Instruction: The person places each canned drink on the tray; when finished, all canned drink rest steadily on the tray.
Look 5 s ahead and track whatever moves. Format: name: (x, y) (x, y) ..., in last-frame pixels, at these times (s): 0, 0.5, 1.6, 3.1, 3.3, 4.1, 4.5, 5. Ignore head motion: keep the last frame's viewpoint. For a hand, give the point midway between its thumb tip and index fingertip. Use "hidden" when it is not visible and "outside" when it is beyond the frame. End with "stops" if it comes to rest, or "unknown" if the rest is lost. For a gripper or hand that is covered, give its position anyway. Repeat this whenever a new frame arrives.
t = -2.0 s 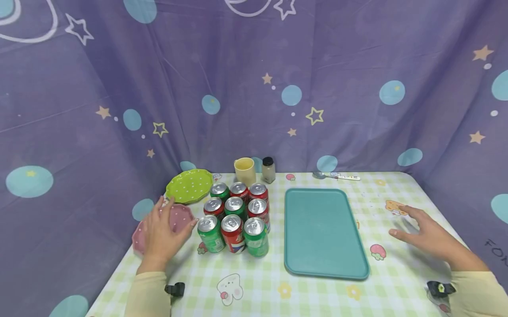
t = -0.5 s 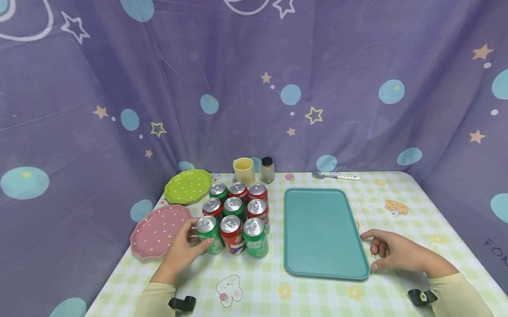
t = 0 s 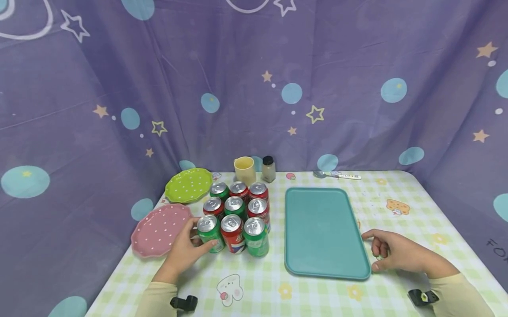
green soda can: (210, 233) (206, 231) (251, 196) (331, 201) (334, 198) (344, 197) stops
left hand: (206, 231) (199, 226) (244, 193) (327, 195) (329, 193) (336, 191) (332, 190) (329, 195)

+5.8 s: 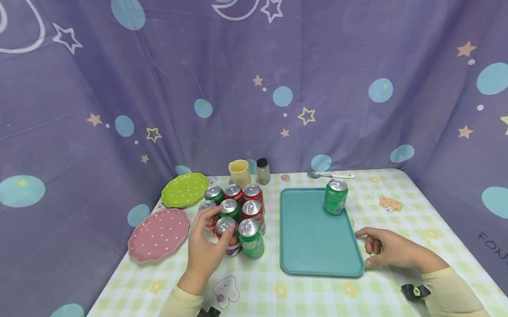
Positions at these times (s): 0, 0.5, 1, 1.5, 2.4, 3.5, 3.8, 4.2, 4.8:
red cola can with blue logo: (229, 236) (229, 236) (228, 236) (228, 236) (214, 225) (278, 197) (295, 197) (306, 199) (311, 195)
left hand: (223, 218) (213, 224) (222, 230) (224, 231) (209, 223) (273, 193) (289, 193) (302, 193) (306, 188)

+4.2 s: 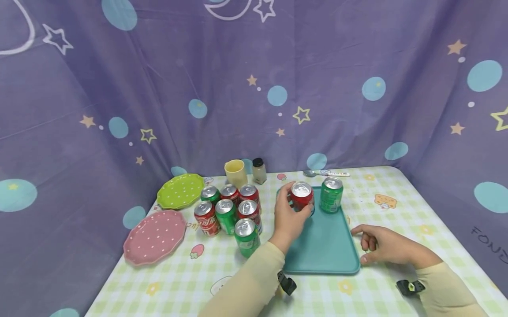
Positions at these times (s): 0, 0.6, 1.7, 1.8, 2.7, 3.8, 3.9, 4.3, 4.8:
left hand: (297, 192) (302, 187) (305, 186) (304, 186) (297, 206) (242, 228) (243, 230) stops

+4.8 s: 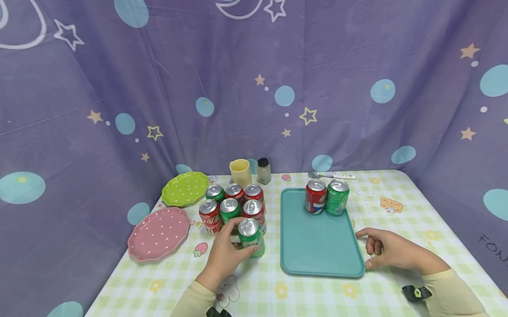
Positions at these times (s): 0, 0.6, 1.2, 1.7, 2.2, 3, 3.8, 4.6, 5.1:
green soda can: (252, 238) (268, 222) (291, 198) (295, 195) stops
left hand: (247, 233) (261, 216) (286, 194) (290, 189) (290, 188) (289, 188) (286, 186) (206, 200) (200, 210)

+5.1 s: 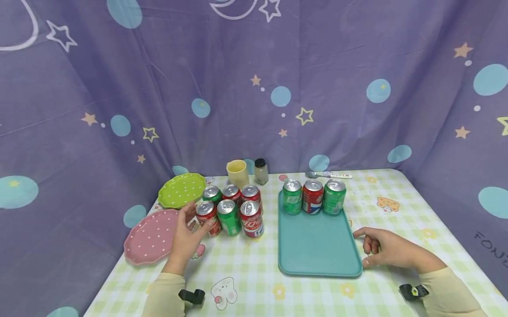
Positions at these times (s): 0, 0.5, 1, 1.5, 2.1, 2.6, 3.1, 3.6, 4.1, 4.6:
red Coca-Cola can: (208, 218) (208, 218) (208, 218) (208, 218) (193, 209) (209, 201) (267, 201) (305, 205) (324, 211) (336, 212)
left hand: (197, 212) (202, 215) (203, 217) (203, 217) (187, 210) (204, 203) (262, 202) (301, 204) (320, 211) (330, 210)

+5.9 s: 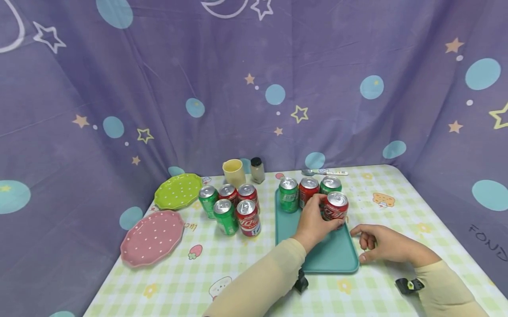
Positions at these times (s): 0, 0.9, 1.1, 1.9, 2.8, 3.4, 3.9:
left hand: (329, 207) (307, 206) (282, 205) (211, 209) (219, 216) stops

